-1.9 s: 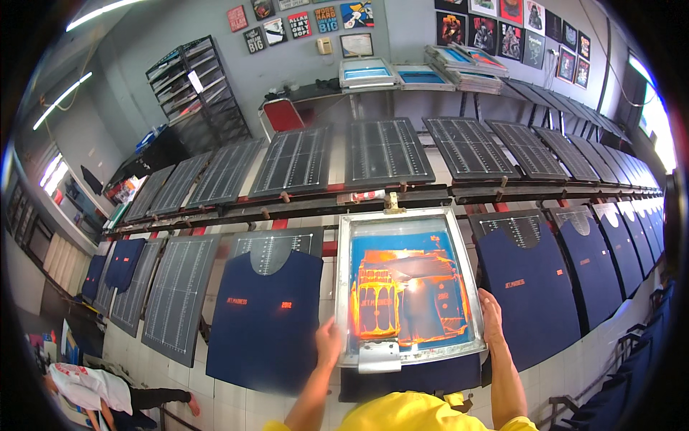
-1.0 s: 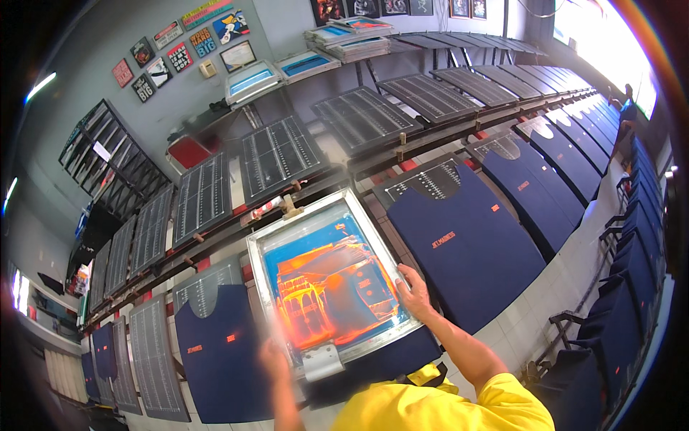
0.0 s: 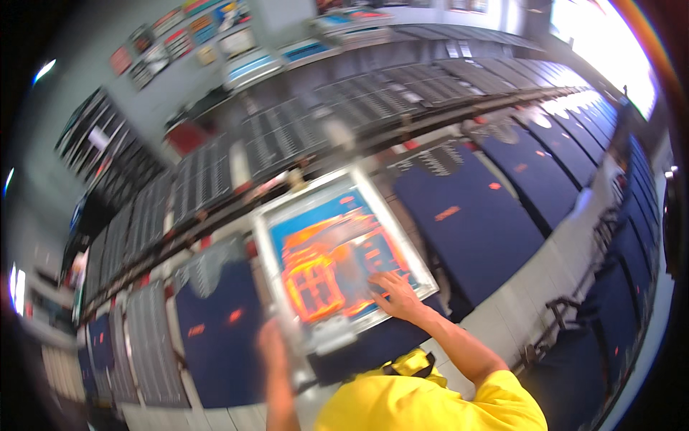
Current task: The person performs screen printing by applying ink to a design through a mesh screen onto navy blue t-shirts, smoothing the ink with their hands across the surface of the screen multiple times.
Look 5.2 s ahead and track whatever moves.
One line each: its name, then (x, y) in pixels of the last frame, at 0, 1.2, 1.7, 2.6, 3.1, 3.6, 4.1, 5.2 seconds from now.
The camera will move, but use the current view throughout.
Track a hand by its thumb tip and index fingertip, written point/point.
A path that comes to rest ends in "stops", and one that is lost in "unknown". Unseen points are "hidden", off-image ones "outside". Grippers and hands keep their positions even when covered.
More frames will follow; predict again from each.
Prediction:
small metal squeegee: (332, 335) (305, 244) (324, 284) (341, 330) (341, 334) (342, 333) (335, 327) (334, 328)
left hand: (275, 324)/(277, 321) (341, 341)/(353, 349) (342, 343)/(352, 351) (302, 348)/(309, 344) (290, 325)/(287, 318) (290, 323)/(286, 316) (317, 341)/(318, 327) (321, 343)/(320, 327)
right hand: (375, 297)/(373, 282) (315, 249)/(310, 241) (332, 286)/(323, 280) (383, 299)/(381, 274) (414, 257)/(412, 239) (407, 260)/(409, 239) (357, 330)/(341, 316) (353, 323)/(341, 317)

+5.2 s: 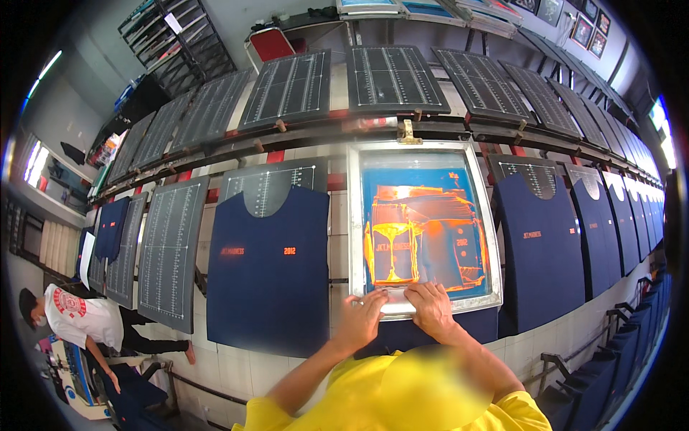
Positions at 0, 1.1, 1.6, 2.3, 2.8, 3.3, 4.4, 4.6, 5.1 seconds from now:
aluminum screen printing frame with blue mesh: (421, 227) (421, 227) (421, 227) (421, 227) (424, 227) (420, 226) (264, 237) stops
small metal squeegee: (396, 301) (395, 236) (400, 286) (402, 304) (396, 304) (402, 310) (235, 307) (233, 301) (230, 301)
left hand: (377, 312)/(386, 297) (377, 241)/(384, 231) (381, 295)/(389, 281) (362, 294)/(357, 276) (346, 271)/(344, 262) (347, 271)/(345, 259) (213, 270)/(214, 260) stops
right hand: (417, 303)/(410, 292) (414, 238)/(409, 233) (420, 290)/(414, 277) (461, 282)/(468, 264) (500, 255)/(496, 244) (519, 257)/(505, 243) (348, 268)/(347, 253) (346, 262)/(347, 247) (343, 267)/(348, 251)

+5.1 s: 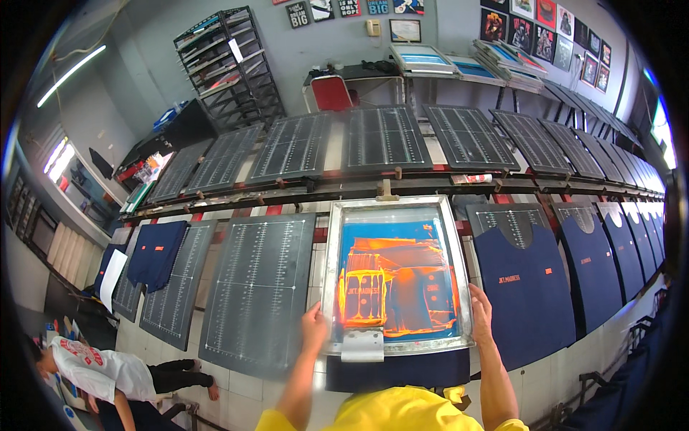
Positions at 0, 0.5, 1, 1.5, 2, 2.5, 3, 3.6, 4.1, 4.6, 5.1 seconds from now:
small metal squeegee: (363, 345) (361, 346) (361, 346) (361, 346) (365, 332) (366, 268) (367, 327) (369, 344) stops
left hand: (319, 312)/(319, 301) (318, 312)/(318, 302) (320, 312)/(321, 304) (302, 325)/(303, 320) (359, 354)/(371, 361) (366, 354)/(372, 366) (367, 357)/(373, 368) (349, 366)/(359, 366) (324, 323)/(320, 311) stops
right hand: (473, 299)/(470, 287) (460, 302)/(464, 287) (456, 303)/(460, 290) (410, 343)/(408, 328) (380, 342)/(373, 329) (380, 279)/(375, 266) (382, 337)/(375, 323) (378, 363)/(375, 341) (471, 300)/(474, 291) (476, 304)/(472, 293) (426, 328)/(436, 306)

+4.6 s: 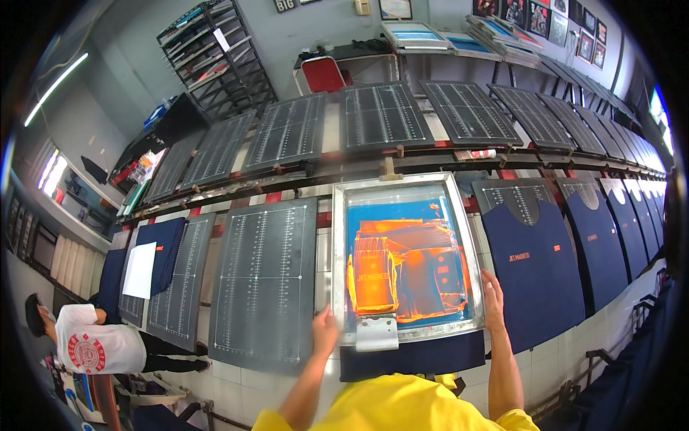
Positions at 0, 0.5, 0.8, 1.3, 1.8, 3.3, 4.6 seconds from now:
small metal squeegee: (377, 334) (380, 331) (379, 331) (378, 333) (377, 279) (374, 269) (363, 332)
left hand: (331, 312)/(329, 304) (330, 315)/(329, 303) (355, 342)/(363, 330) (362, 340)/(366, 327) (356, 286)/(363, 272) (356, 275)/(362, 264) (321, 302)/(320, 297)
right hand: (488, 284)/(483, 272) (439, 310)/(448, 288) (395, 349)/(385, 325) (392, 334)/(384, 325) (390, 283)/(383, 277) (388, 271)/(383, 267) (477, 289)/(475, 276)

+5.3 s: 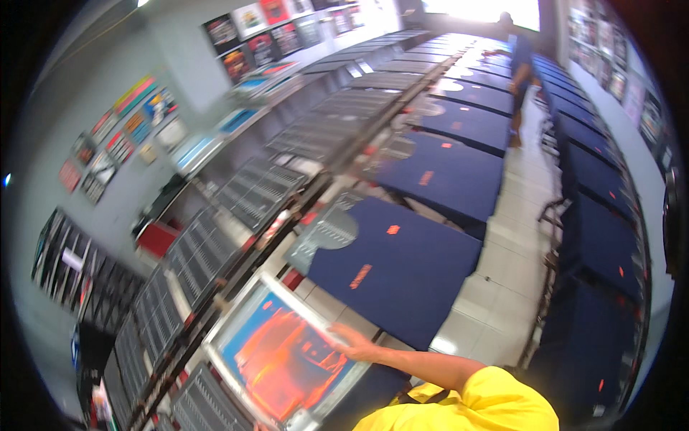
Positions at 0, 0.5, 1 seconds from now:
aluminum screen printing frame with blue mesh: (284, 353) (282, 359) (372, 309)
small metal squeegee: (300, 421) (294, 428) (393, 389)
left hand: (260, 419)/(261, 415) outside (333, 379)/(328, 371)
right hand: (331, 346)/(328, 329) (347, 329)/(336, 324) (501, 282)/(479, 278)

